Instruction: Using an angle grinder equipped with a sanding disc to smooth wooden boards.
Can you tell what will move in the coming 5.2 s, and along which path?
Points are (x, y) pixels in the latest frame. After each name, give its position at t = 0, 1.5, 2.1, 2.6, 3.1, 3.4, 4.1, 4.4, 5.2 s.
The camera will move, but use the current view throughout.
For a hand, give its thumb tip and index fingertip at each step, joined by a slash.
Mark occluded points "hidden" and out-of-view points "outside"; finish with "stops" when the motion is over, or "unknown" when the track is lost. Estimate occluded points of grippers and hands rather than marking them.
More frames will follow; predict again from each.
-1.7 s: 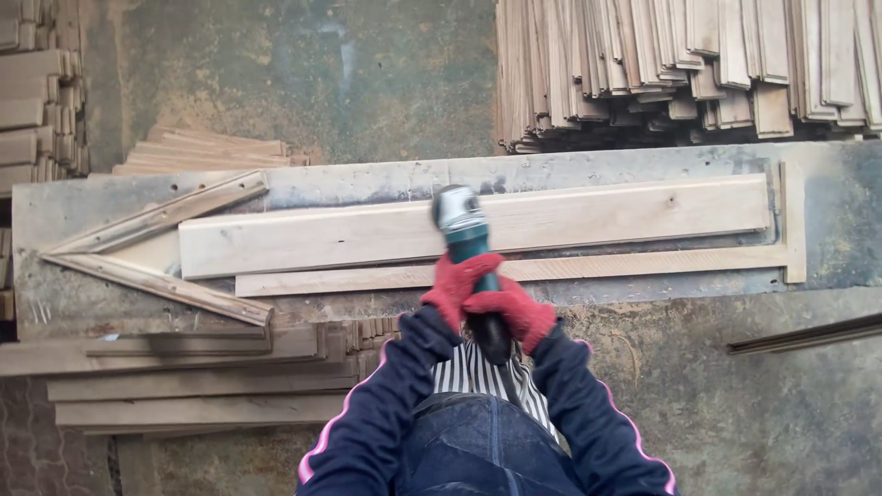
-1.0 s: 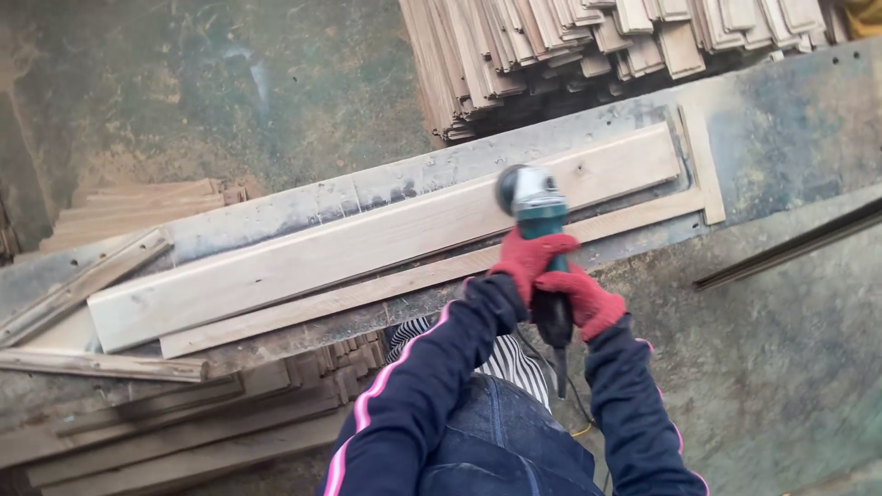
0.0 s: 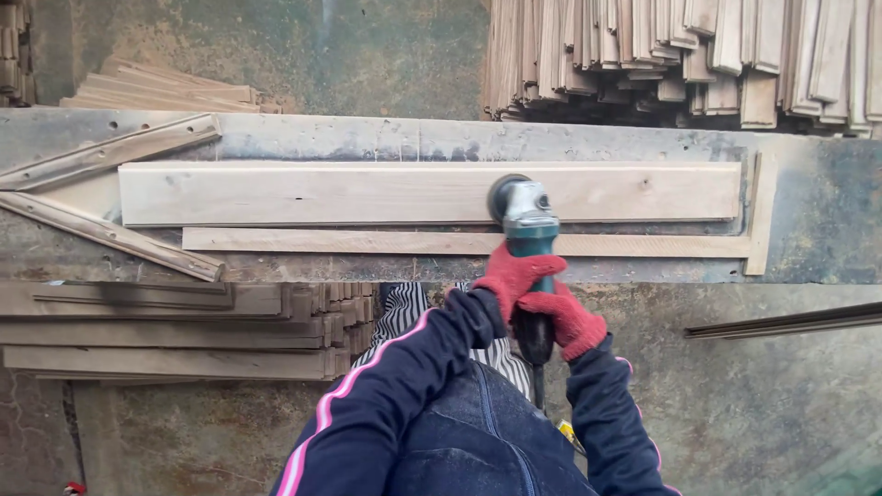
teal angle grinder with sanding disc: (531, 256) (536, 248) (544, 244) (562, 247) (537, 240) (614, 241) (492, 230) (624, 222) (363, 232)
left hand: (551, 260)/(543, 254) (567, 258)/(547, 240) (571, 260)/(556, 241) (584, 262)/(577, 247) (534, 274)/(547, 239) (638, 250)/(615, 238) (525, 230)/(503, 225) (654, 231)/(628, 217) (396, 222)/(378, 225)
right hand: (511, 308)/(516, 291) (535, 303)/(538, 283) (544, 301)/(545, 280) (555, 300)/(557, 281) (536, 291)/(537, 274) (592, 284)/(593, 269) (497, 282)/(500, 267) (605, 262)/(603, 255) (359, 282)/(373, 264)

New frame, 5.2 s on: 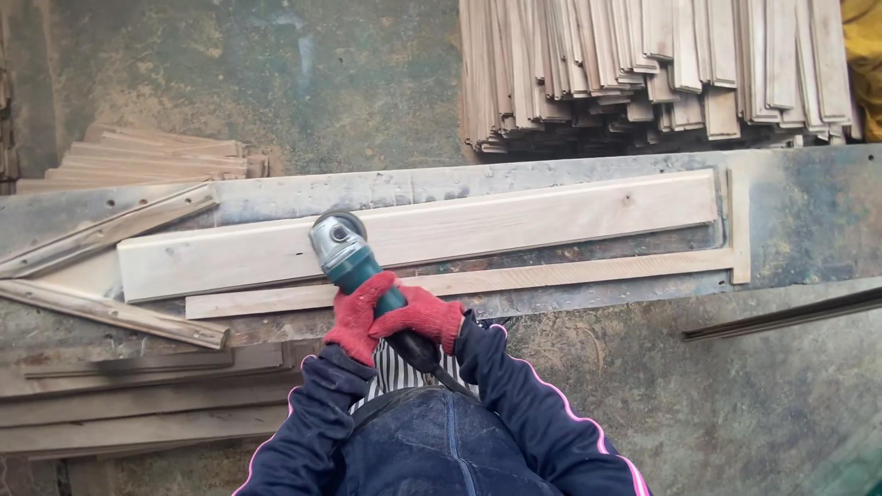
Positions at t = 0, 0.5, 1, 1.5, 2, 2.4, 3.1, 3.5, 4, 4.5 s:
teal angle grinder with sanding disc: (365, 282) (619, 247) (505, 265) (363, 300) (615, 271) (565, 275) (401, 297) (611, 263) (445, 291) (335, 302)
left hand: (396, 269)/(378, 271) (640, 254)/(613, 243) (529, 269)/(510, 259) (388, 294)/(377, 291) (644, 282)/(613, 262) (591, 280)/(566, 266) (426, 286)/(416, 290) (634, 277)/(607, 260) (469, 303)/(456, 281) (367, 301)/(359, 292)
right hand: (367, 336)/(378, 314) (602, 287)/(600, 277) (490, 320)/(494, 304) (364, 355)/(377, 331) (604, 314)/(603, 303) (559, 324)/(558, 309) (405, 353)/(410, 329) (602, 312)/(594, 302) (451, 343)/(439, 325) (336, 361)/(344, 340)

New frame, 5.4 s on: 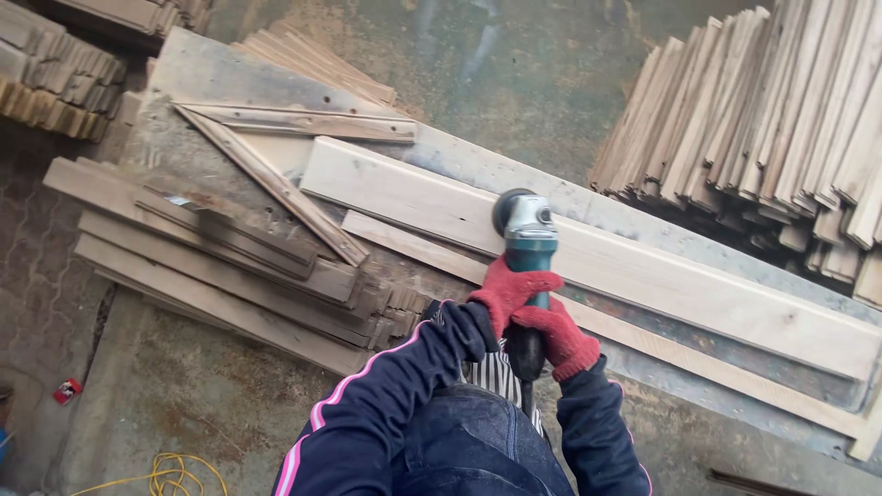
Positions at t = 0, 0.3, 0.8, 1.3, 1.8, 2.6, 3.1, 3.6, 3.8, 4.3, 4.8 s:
teal angle grinder with sanding disc: (528, 269) (392, 236) (638, 312) (732, 352) (499, 257) (618, 298) (643, 327) (410, 249) (388, 245) (685, 366) (622, 324)
left hand: (552, 274)/(536, 262) (414, 225)/(405, 221) (658, 329)/(638, 305) (770, 376)/(733, 344) (524, 261)/(506, 245) (648, 318)/(628, 296) (663, 342)/(636, 317) (438, 256)/(424, 246) (417, 248)/(395, 239) (714, 387)/(690, 363) (651, 349)/(625, 317)
right hand: (504, 318)/(508, 303) (383, 279)/(390, 266) (609, 355)/(612, 339) (706, 392)/(705, 378) (481, 306)/(485, 290) (596, 345)/(597, 330) (619, 374)/(622, 363) (395, 296)/(405, 282) (381, 293)/(394, 279) (643, 398)/(647, 385) (601, 370)/(604, 357)

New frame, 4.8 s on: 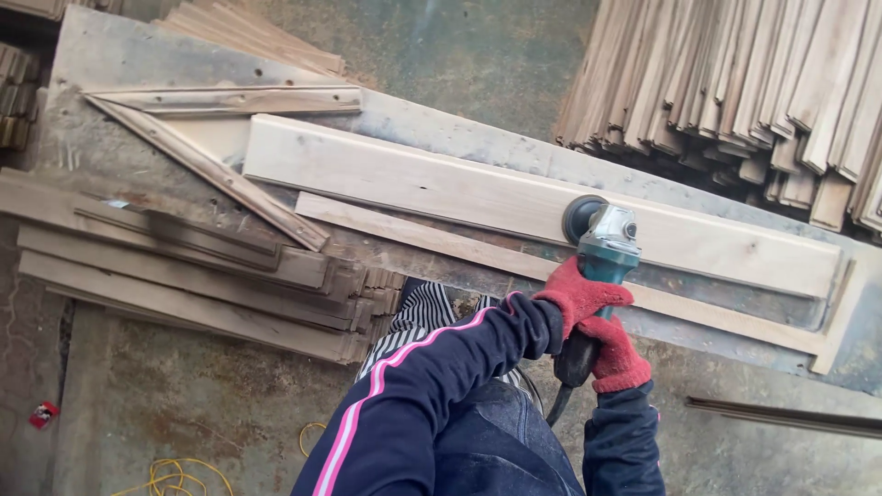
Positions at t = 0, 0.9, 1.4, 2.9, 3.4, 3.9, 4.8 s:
teal angle grinder with sanding disc: (597, 278) (466, 257) (508, 247) outside (878, 485) outside hidden
long pale wooden board: (537, 208) (537, 208) (537, 208) (832, 39) (679, 107) (544, 167) (581, 231)
left hand: (626, 300)/(599, 270) (497, 264)/(479, 249) (532, 257)/(512, 246) (738, 75)/(738, 65) unknown
right hand: (580, 326)/(582, 312) (439, 309)/(450, 288) (495, 304)/(502, 286) outside/(777, 475) outside/(810, 460) outside/(831, 487) unknown

